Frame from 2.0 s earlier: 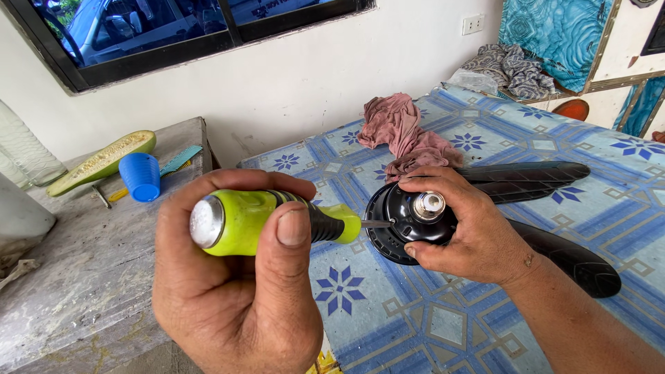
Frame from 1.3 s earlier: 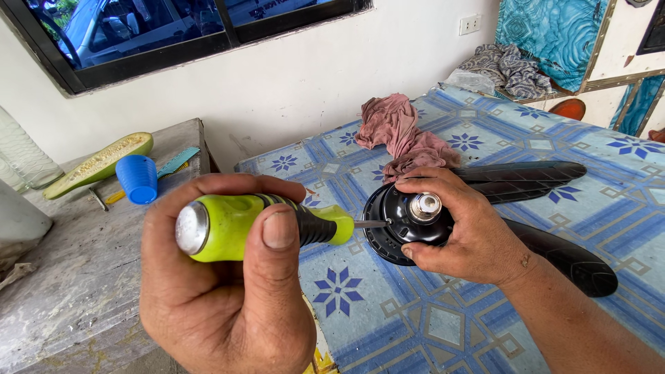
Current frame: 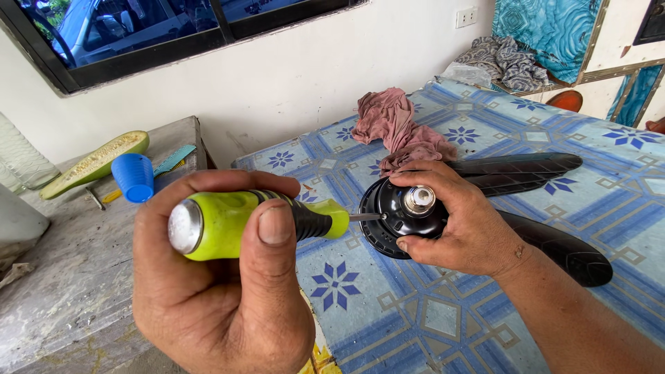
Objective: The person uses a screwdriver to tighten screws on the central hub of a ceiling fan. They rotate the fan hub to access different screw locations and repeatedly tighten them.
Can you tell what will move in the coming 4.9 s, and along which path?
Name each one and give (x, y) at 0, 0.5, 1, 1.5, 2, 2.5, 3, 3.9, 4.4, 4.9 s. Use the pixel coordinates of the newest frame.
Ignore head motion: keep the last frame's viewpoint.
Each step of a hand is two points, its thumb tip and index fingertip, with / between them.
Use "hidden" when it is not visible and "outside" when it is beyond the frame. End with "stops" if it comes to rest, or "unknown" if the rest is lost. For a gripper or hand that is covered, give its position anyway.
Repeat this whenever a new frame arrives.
green and black screwdriver: (276, 219) (279, 217) (274, 220) (280, 223) (301, 182) (327, 147) (315, 146) (305, 139) (297, 134) (293, 137)
left hand: (271, 198)/(231, 181) (285, 200)/(241, 185) (277, 209)/(233, 193) (282, 214)/(237, 194) (325, 198)/(294, 133) (372, 165)/(322, 101) (350, 172)/(290, 102) (345, 136)/(327, 131) (335, 139)/(295, 88) (339, 115)/(267, 90)

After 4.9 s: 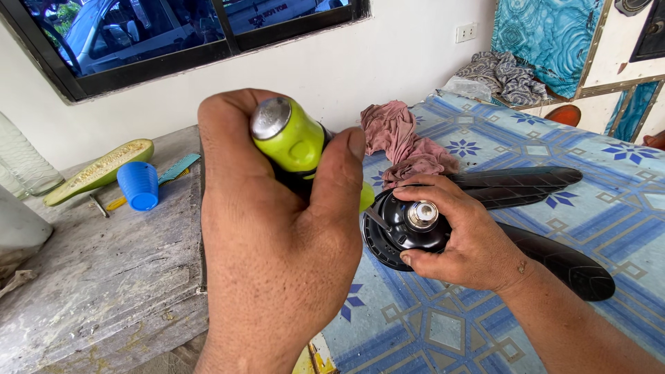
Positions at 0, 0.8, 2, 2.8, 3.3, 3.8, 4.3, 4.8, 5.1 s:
green and black screwdriver: (310, 156) (311, 148) (318, 147) (327, 157) (308, 167) (331, 163) (333, 175) (307, 171) (305, 164)
left hand: (354, 135)/(287, 112) (363, 124)/(323, 146) (364, 145)/(326, 114) (373, 160)/(337, 113) (367, 136)/(313, 139) (359, 179)/(338, 115) (366, 165)/(310, 155) (334, 163)/(291, 151) (349, 142)/(299, 131)

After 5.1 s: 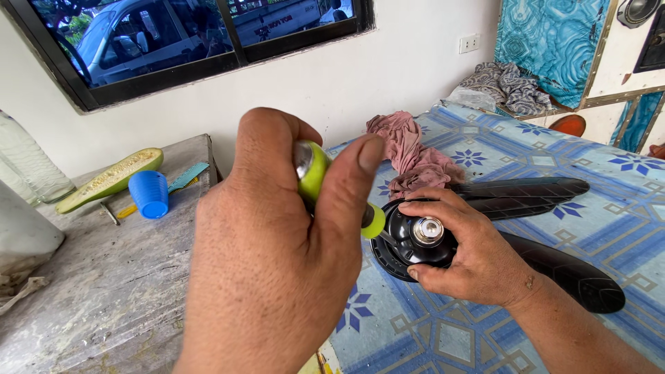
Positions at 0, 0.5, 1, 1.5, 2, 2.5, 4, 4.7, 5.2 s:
green and black screwdriver: (317, 182) (312, 170) (304, 187) (317, 193) (337, 167) (341, 212) (296, 193) (352, 225) (349, 225)
black fan hub with bulb screw base: (415, 239) (414, 238) (415, 238) (414, 239) (416, 240) (440, 264) (415, 239) (427, 226) (421, 231)
left hand: (360, 161)/(312, 150) (361, 144)/(319, 146) (343, 173)/(297, 147) (363, 181)/(311, 150) (384, 168)/(363, 141) (426, 186)/(384, 217) (303, 190)/(286, 178) (345, 225)/(333, 216) (344, 228)/(335, 218)
right hand: (416, 275)/(402, 212) (416, 276)/(400, 212) (416, 276)/(400, 210) (416, 277)/(401, 210) (414, 277)/(400, 214) (417, 281)/(404, 217) (418, 266)/(411, 203) (434, 244)/(427, 191) (418, 260)/(415, 194)

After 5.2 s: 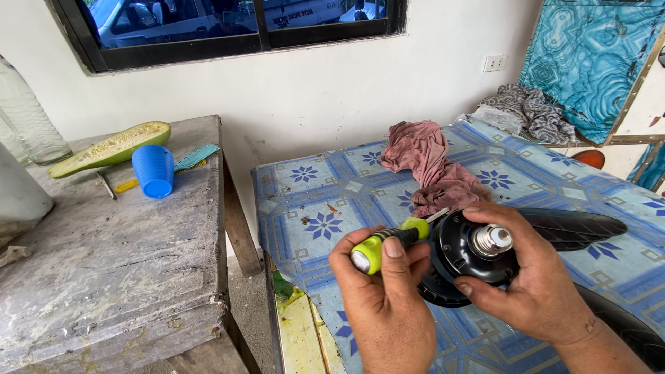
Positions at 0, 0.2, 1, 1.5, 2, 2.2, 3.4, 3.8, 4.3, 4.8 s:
green and black screwdriver: (395, 239) (375, 231) (434, 261) (454, 265) (463, 269) (465, 267) (472, 203) (551, 220) (563, 171) (529, 154)
black fan hub with bulb screw base: (468, 255) (464, 256) (466, 263) (468, 265) (462, 264) (463, 266) (464, 271) (483, 272) (482, 272) (478, 272)
left hand: (391, 242)/(376, 228) (378, 237)/(350, 218) (496, 282)/(413, 217) (520, 284)/(429, 209) (521, 314)/(467, 210) (519, 325)/(468, 252) (553, 233)/(520, 198) (619, 261)/(619, 192) outside/(626, 89) outside/(567, 81)
right hand: (460, 286)/(466, 213) (457, 288)/(470, 216) (456, 301)/(462, 227) (445, 309)/(456, 233) (446, 307)/(452, 235) (447, 306)/(453, 233) (442, 301)/(454, 226) (446, 299)/(452, 224) (439, 289)/(445, 239) (448, 295)/(454, 220)

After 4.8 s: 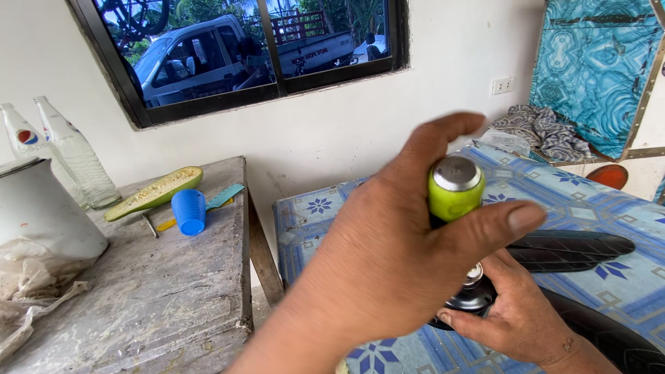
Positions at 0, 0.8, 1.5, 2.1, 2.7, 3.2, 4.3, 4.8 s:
green and black screwdriver: (454, 199) (416, 203) (323, 278) (357, 306) (365, 311) (394, 318) (351, 343) (351, 343)
black fan hub with bulb screw base: (469, 295) (453, 294) (456, 242) (473, 266) (461, 274) (458, 296) (465, 285) (469, 303)
left hand: (549, 211)/(483, 141) (488, 201)/(397, 198) (357, 246)/(317, 264) (383, 286)/(358, 295) (379, 299)/(361, 303) (398, 341)/(386, 310) (422, 319)/(421, 311) (436, 280)/(440, 273)
right hand: (443, 319)/(444, 247) (439, 325)/(438, 256) (440, 304)/(418, 284) (469, 335)/(442, 327) (456, 303)/(473, 247) (451, 335)/(462, 268) (457, 317)/(475, 257) (451, 332)/(474, 260)

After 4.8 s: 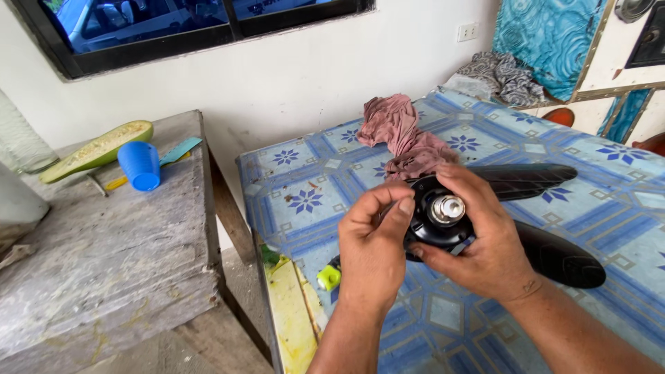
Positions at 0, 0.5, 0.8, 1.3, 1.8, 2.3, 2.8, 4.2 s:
black fan hub with bulb screw base: (436, 218) (428, 212) (426, 213) stops
left hand: (405, 201)/(410, 194) (395, 216)/(401, 210) (388, 217)/(391, 208) (388, 219)/(391, 211) (386, 214)/(389, 208) (386, 215)/(393, 211) stops
right hand: (419, 248)/(441, 176) (419, 251)/(442, 166) (415, 260)/(440, 174) (426, 258)/(440, 172) (421, 257)/(439, 173) (440, 264)/(444, 180) (428, 261)/(445, 181) (433, 266)/(438, 178)

